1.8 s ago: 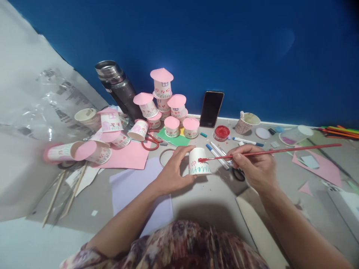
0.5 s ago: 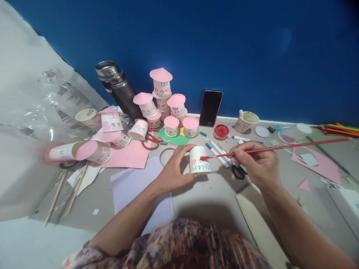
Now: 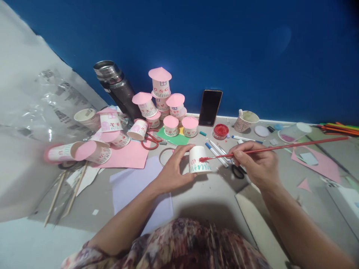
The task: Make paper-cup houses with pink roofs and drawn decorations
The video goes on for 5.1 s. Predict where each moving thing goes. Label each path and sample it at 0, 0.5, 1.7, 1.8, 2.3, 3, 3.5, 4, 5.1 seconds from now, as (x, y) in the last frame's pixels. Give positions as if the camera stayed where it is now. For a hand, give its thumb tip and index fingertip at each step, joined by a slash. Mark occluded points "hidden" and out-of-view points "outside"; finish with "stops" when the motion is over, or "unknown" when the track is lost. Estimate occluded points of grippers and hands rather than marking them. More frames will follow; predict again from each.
long red paintbrush: (273, 148) (280, 147) (279, 148) (280, 147) (282, 147) (279, 146) (275, 145) (273, 146) (275, 145)
right hand: (234, 150)/(234, 154) (240, 149)/(240, 153) (238, 149)/(237, 154) (238, 149)/(238, 153) (240, 149)/(239, 153) (241, 148)/(239, 152) (239, 149)/(238, 153) (238, 148)/(237, 153) (240, 147)/(240, 151)

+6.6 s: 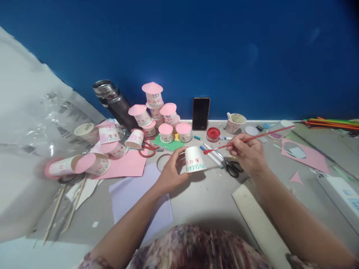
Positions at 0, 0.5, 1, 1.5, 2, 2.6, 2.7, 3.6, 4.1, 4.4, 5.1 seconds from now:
long red paintbrush: (250, 139) (253, 134) (268, 131) (253, 130) (262, 132) (250, 135) (246, 134) (238, 141) (251, 128) (239, 137) (261, 126)
left hand: (193, 173)/(189, 148) (186, 168)/(187, 148) stops
right hand: (234, 139)/(234, 145) (239, 130)/(236, 138) (240, 127)/(236, 133) (242, 124)/(241, 134) (244, 125)/(238, 130) (227, 131)/(223, 133) (226, 132)/(223, 135) (218, 134)/(218, 136) (232, 129)/(226, 132) (224, 134)/(219, 136) (238, 125)/(233, 132)

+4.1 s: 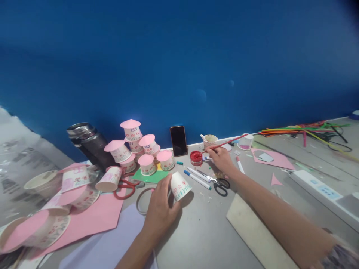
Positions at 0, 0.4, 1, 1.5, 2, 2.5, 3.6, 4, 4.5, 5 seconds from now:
white decorated paper cup without roof: (180, 186) (180, 186) (179, 186) (181, 190) (178, 188) (175, 191) (180, 207) (181, 212) (185, 214) (178, 196)
long red paintbrush: (223, 144) (216, 154) (228, 140) (220, 147) (221, 151) (222, 134) (226, 166) (229, 162) stops
left hand: (175, 197)/(172, 175) (176, 197)/(173, 175) (174, 199)/(171, 175) (179, 201)/(172, 175) (172, 201)/(171, 173) (176, 206)/(173, 177) (178, 219)/(179, 180) (181, 219)/(183, 184) (195, 232)/(189, 191) (179, 216)/(177, 180)
right hand: (208, 148)/(205, 153) (203, 154)/(199, 157) (210, 143)/(210, 151) (205, 150)/(205, 154) (201, 158)/(203, 163) (200, 143)/(203, 148) (202, 171)/(204, 176) (206, 166)/(208, 170) (209, 164)/(207, 167) (210, 164)/(207, 168)

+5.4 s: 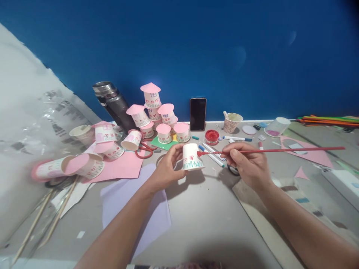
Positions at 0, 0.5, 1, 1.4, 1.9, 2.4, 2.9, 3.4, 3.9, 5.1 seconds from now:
white decorated paper cup without roof: (192, 157) (192, 158) (193, 158) (193, 159) (194, 160) (194, 160) (195, 161) (194, 161) (194, 161) (197, 163)
long red paintbrush: (269, 151) (268, 150) (271, 150) (270, 149) (273, 148) (270, 148) (272, 148) (265, 146) (264, 146) (261, 147)
left hand: (191, 173)/(188, 147) (191, 173)/(189, 148) (192, 173)/(190, 148) (192, 175)/(191, 149) (193, 176)/(192, 150) (192, 176)/(191, 149) (192, 176)/(191, 149) (191, 176)/(191, 149) (191, 177)/(191, 149) (194, 179)/(195, 152)

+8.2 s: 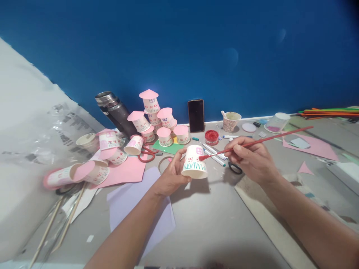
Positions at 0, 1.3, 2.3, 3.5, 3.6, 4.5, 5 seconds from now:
white decorated paper cup without roof: (195, 162) (195, 163) (196, 164) (201, 168) (198, 165) stops
long red paintbrush: (257, 142) (258, 140) (258, 142) (233, 176) (247, 175) (262, 150) (264, 150)
left hand: (195, 180)/(191, 150) (195, 180)/(192, 151) (195, 182)/(193, 152) (200, 183)/(199, 155) (197, 179)/(195, 153) stops
right hand: (234, 145)/(229, 150) (236, 143)/(231, 148) (234, 145)/(230, 150) (210, 178)/(203, 153) (216, 163)/(210, 149) (223, 156)/(218, 161) (220, 156)/(218, 164)

